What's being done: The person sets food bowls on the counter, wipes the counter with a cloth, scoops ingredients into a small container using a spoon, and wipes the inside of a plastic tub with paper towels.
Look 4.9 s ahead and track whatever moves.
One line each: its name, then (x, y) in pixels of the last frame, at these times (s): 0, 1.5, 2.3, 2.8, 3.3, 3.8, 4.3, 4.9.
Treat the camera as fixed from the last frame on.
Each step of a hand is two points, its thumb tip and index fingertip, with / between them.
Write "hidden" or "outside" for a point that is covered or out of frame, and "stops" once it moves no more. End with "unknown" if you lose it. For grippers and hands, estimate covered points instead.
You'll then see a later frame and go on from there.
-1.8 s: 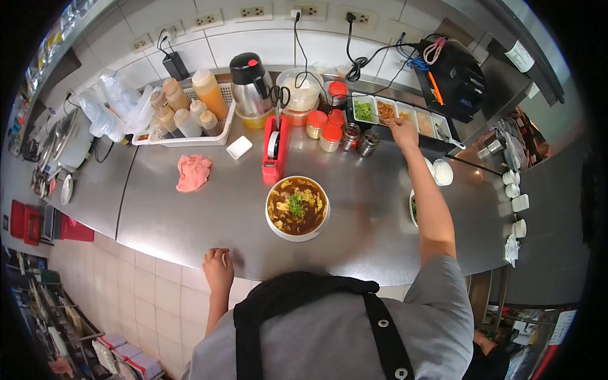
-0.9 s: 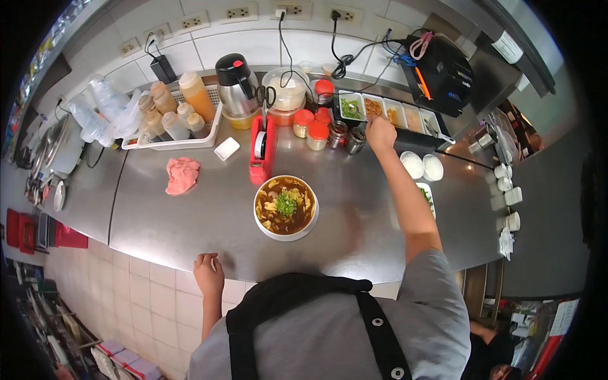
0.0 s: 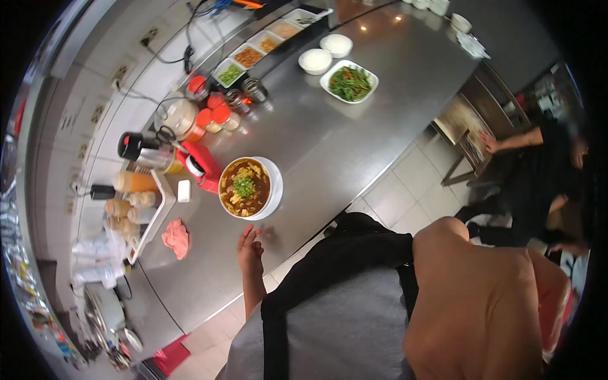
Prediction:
bowl of brown curry on a white plate: (247, 187) (261, 185) (330, 138) (339, 126) (347, 123) (365, 115) (372, 99) (373, 81)
white dish of green vegetables: (349, 83) (353, 79) (381, 21) (345, 3) outside stops
small bowl of white rice: (336, 45) (336, 45) (336, 45) (336, 45) (336, 45) (330, 48) (363, 20) outside
left hand: (253, 233)/(251, 225) (281, 206)/(276, 207) (351, 162)/(341, 172) (363, 150)/(355, 159) (369, 149)/(360, 156) (384, 142)/(372, 149) (388, 128)/(374, 131) (390, 111)/(377, 113)
right hand: (495, 363)/(464, 373) (370, 79)/(365, 84) (392, 19)/(389, 24) (358, 3)/(356, 7) (352, 25)/(342, 20) (344, 55)/(314, 38) (373, 28)/(353, 7) (363, 1)/outside

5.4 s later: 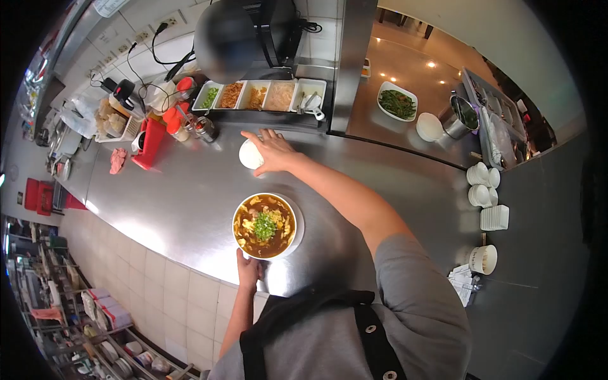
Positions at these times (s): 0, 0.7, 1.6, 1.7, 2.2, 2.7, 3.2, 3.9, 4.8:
bowl of brown curry on a white plate: (266, 226) (267, 227) (275, 224) (280, 223) (309, 207) (348, 194) (379, 169) (394, 137) (397, 120)
small bowl of white rice: (253, 154) (371, 160) (429, 121) (433, 123) stops
left hand: (257, 256)/(249, 247) (258, 256)/(247, 242) (266, 257)/(257, 242) (269, 256)/(261, 239) (287, 236)/(282, 225) (321, 220)/(317, 206) (350, 190)/(347, 177) (368, 154)/(364, 145) (375, 135)/(370, 131)
right hand: (259, 173)/(245, 132) (368, 178)/(382, 143) (427, 125)/(447, 112) (418, 127)/(431, 118) (342, 207)/(338, 206) (373, 203)/(372, 200) (399, 186)/(397, 184) (411, 157)/(410, 156) (414, 139)/(414, 139)

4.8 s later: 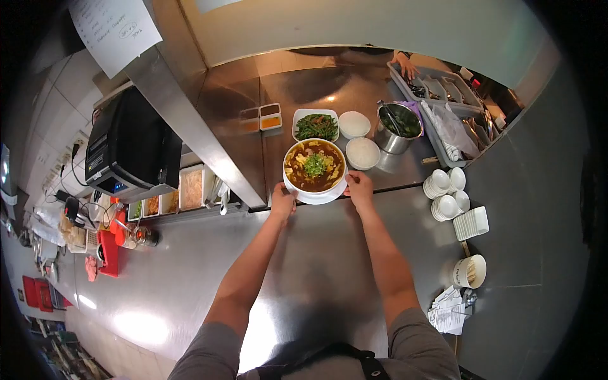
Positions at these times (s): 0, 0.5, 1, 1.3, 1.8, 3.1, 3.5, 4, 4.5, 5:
red tape dispenser with scissors: (107, 254) (107, 254) (107, 254) (107, 254) (107, 254) (107, 254) (107, 254) (110, 257) (111, 272) (96, 293)
left hand: (297, 191)/(291, 186) (291, 218)/(290, 220) (194, 352)/(210, 356) (183, 376)/(198, 379) (219, 378)/(227, 378) (244, 364)/(245, 356) (231, 374)/(228, 368) (194, 368)/(189, 364) (120, 334)/(118, 329) (110, 314)/(96, 305)
right hand: (347, 175)/(348, 173) (346, 204)/(345, 200) (99, 250)/(99, 239) unknown

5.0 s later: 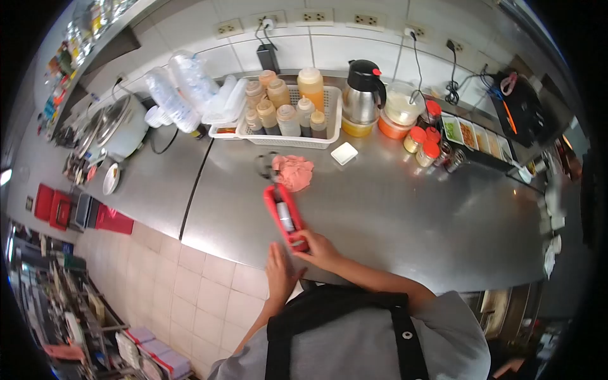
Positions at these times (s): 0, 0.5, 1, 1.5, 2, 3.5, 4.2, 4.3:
red tape dispenser with scissors: (286, 218) (227, 187) stops
small white rectangular dish: (344, 153) (347, 158) (465, 244) (511, 256) (531, 252) (543, 232) stops
left hand: (298, 264)/(275, 241) (247, 206)/(221, 196) (335, 236)/(314, 225) (464, 242)/(467, 223) (491, 245)/(499, 228) (482, 285)/(486, 272) (449, 291)/(448, 280) (457, 273)/(456, 261)
right hand: (297, 254)/(298, 237) (344, 172)/(344, 164) (463, 258)/(463, 256) (509, 266)/(511, 265) (532, 258)/(533, 258) (514, 247)/(515, 242) (484, 185)/(485, 173) (472, 184)/(476, 166)

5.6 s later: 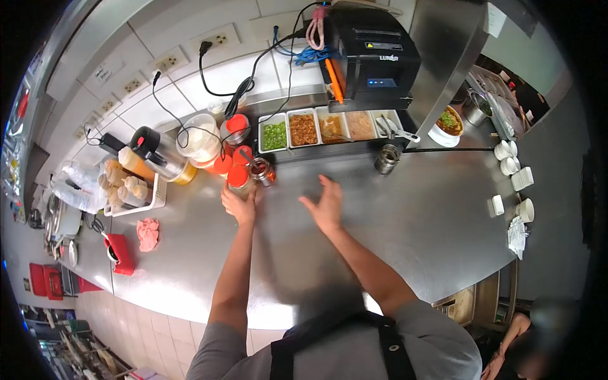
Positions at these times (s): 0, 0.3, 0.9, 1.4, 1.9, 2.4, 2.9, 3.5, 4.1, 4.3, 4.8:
glass jar of chili sauce with spoon: (262, 171) (259, 170) (340, 176) (361, 160) stops
seasoning jar with red lid: (238, 180) (237, 180) (314, 175) (340, 161) stops
seasoning jar with red lid: (242, 157) (242, 157) (242, 157) (242, 157) (242, 157) (242, 157) (243, 158) (286, 180) (324, 164) stops
seasoning jar with red lid and spoon: (223, 165) (223, 165) (223, 165) (223, 165) (223, 165) (223, 165) (223, 165) (231, 168) (296, 170) stops
pink cloth: (148, 234) (148, 234) (148, 234) (148, 234) (151, 232) (275, 270) (203, 285) (199, 267) stops
left hand: (255, 189)/(225, 182) (252, 185)/(226, 180) (323, 184)/(301, 169) (249, 195)/(231, 184) (161, 227)/(152, 224) (262, 280)/(265, 273) (195, 292)/(193, 282) (246, 171)/(221, 167) (282, 177)/(263, 159) (246, 165)/(228, 154) (250, 154)/(228, 145)
right hand: (303, 200)/(325, 177) (254, 187)/(270, 159) (330, 184)/(351, 169) (343, 195)/(349, 183) (325, 208)/(322, 203) (313, 235)/(309, 232) (238, 171)/(234, 159) (283, 193)/(280, 174) (319, 173)/(316, 153) (318, 171)/(312, 150) (237, 123)/(242, 120)

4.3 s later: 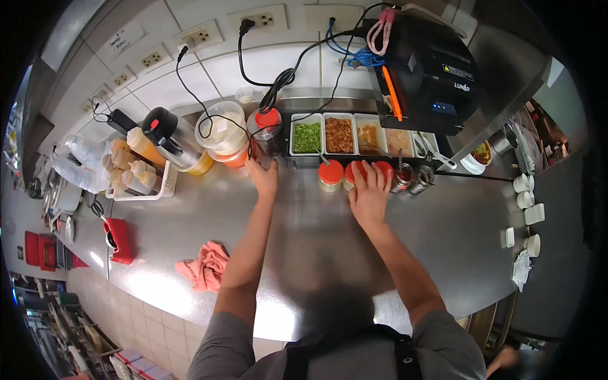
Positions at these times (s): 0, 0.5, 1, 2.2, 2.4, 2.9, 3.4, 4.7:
stacked round plastic tubs with white and orange contents: (225, 134) (225, 134) (225, 134) (175, 224) (146, 242) (119, 254) stops
steel thermos jug on a tub of yellow liquid: (177, 141) (177, 141) (177, 141) (177, 141) (177, 141) (182, 140) (169, 183) (144, 242)
white basket of squeeze bottles: (138, 170) (138, 170) (138, 170) (138, 170) (138, 170) (138, 170) (138, 170) (157, 170)
left hand: (272, 165)/(253, 150) (277, 153)/(253, 139) (271, 158)/(254, 152) (170, 239)/(173, 238) (146, 254)/(151, 253) (129, 269)/(132, 270) (128, 271)/(134, 270) (184, 275)/(181, 268)
right hand: (355, 185)/(354, 162) (268, 118)/(274, 115) (263, 120)/(268, 119) (217, 227)/(215, 216) (184, 187)/(188, 185) (191, 163)/(190, 165) (196, 207)/(197, 212) (186, 180)/(194, 179)

